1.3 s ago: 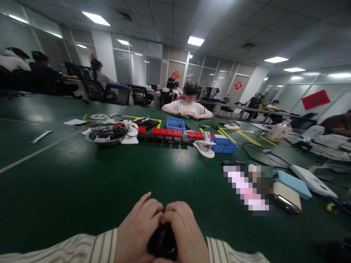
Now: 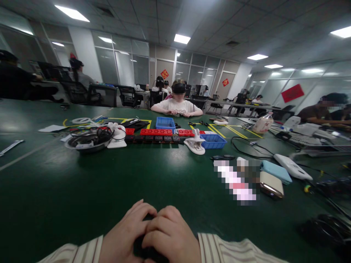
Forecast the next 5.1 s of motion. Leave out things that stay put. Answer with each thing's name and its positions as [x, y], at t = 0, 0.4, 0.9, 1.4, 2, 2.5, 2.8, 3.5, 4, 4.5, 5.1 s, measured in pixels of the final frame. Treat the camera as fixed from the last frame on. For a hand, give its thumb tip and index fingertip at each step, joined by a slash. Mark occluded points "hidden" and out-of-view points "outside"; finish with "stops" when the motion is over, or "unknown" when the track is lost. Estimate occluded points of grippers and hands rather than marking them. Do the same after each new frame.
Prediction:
black threaded fitting body: hidden hidden [146, 250] hidden hidden [146, 252] [151, 243] hidden hidden hidden hidden
black ring nut: [151, 251] [148, 262] [154, 248] [150, 261] [153, 252] [153, 253] [159, 240] [155, 254] [152, 251] stops
left hand: outside/[158, 243] outside/[166, 223] [151, 261]/[161, 238] outside/[165, 222] [149, 260]/[161, 239] [150, 261]/[164, 225] [148, 260]/[156, 237] outside/[163, 220] [152, 260]/[158, 239] [152, 259]/[164, 222] [151, 257]/[158, 245]
right hand: outside/[142, 246] outside/[136, 254] outside/[148, 237] outside/[138, 248] [137, 262]/[143, 246] outside/[140, 238] [140, 259]/[150, 231] outside/[143, 238] [144, 261]/[144, 246] outside/[142, 238] [146, 255]/[147, 250]

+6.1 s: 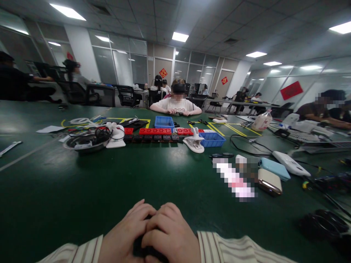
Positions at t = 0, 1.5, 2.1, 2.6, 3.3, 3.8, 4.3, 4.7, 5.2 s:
black ring nut: [152, 251] [158, 241] [147, 251] [153, 239] [159, 228] hidden hidden hidden [156, 231]
left hand: [154, 262]/[159, 245] [154, 261]/[160, 229] [152, 256]/[164, 221] [155, 241]/[164, 226] [160, 235]/[156, 221] [159, 238]/[158, 225] [157, 229]/[157, 224] [154, 247]/[162, 218] [159, 249]/[163, 227]
right hand: [136, 261]/[142, 246] outside/[149, 229] [147, 261]/[142, 256] [145, 235]/[145, 227] [149, 220]/[156, 215] unknown

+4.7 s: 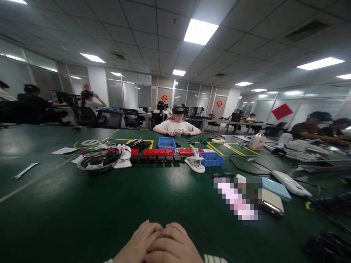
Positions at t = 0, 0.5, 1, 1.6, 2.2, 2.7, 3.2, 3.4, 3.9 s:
black threaded fitting body: hidden hidden [154, 260] [111, 256] hidden hidden hidden hidden hidden
black ring nut: hidden [164, 249] [162, 256] [171, 236] [164, 249] [166, 243] [161, 262] [157, 247] outside
left hand: outside/[167, 241] outside/[169, 251] outside/[167, 250] outside/[119, 249] unknown
right hand: outside/[147, 258] [166, 247]/[160, 239] outside/[154, 241] [165, 244]/[166, 226] [157, 260]/[158, 235] [159, 253]/[160, 232] outside/[150, 251] outside/[157, 236] [165, 247]/[160, 240]

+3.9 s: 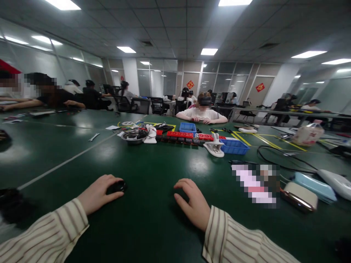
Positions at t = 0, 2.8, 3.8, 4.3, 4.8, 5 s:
black fitting with ring nut: hidden [256, 244] [180, 190] [180, 192] stops
left hand: [122, 191]/[123, 183] [151, 234]/[163, 203] [179, 205]/[181, 191] [182, 210]/[187, 186] [180, 204]/[184, 191] [180, 205]/[185, 194]
right hand: [176, 195]/[173, 190] [255, 254]/[243, 227] [182, 191]/[174, 181] [178, 197]/[176, 182] [175, 191]/[179, 185] [183, 194]/[176, 186]

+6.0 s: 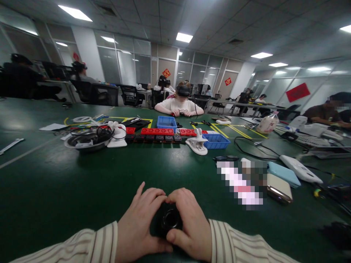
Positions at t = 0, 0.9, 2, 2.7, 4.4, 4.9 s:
black fitting with ring nut: [168, 219] [167, 227] [158, 234] [165, 235] [165, 232] [166, 231]
left hand: [171, 253]/[170, 204] [161, 239]/[168, 223] [162, 261]/[169, 233] [169, 253]/[173, 226] [165, 254]/[170, 224] [164, 261]/[171, 222]
right hand: [169, 242]/[165, 207] [166, 234]/[161, 224] [159, 257]/[158, 257] outside/[165, 224] unknown

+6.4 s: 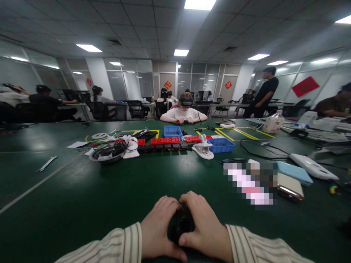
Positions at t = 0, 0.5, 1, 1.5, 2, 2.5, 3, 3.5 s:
black fitting with ring nut: [182, 226] [176, 234] [179, 230] [174, 230] [173, 230] [178, 230] [171, 228] [181, 228]
left hand: [188, 258]/[182, 217] [179, 254]/[188, 224] [184, 253]/[184, 223] [185, 254]/[187, 217] [180, 249]/[185, 228] [185, 248]/[186, 218] [183, 247]/[186, 228] [184, 246]/[186, 213]
right hand: [177, 247]/[179, 209] [179, 241]/[171, 235] [169, 242]/[176, 223] [178, 232]/[169, 224] [179, 234]/[174, 232] [181, 238]/[171, 220] [176, 232]/[171, 228] [177, 241]/[173, 213]

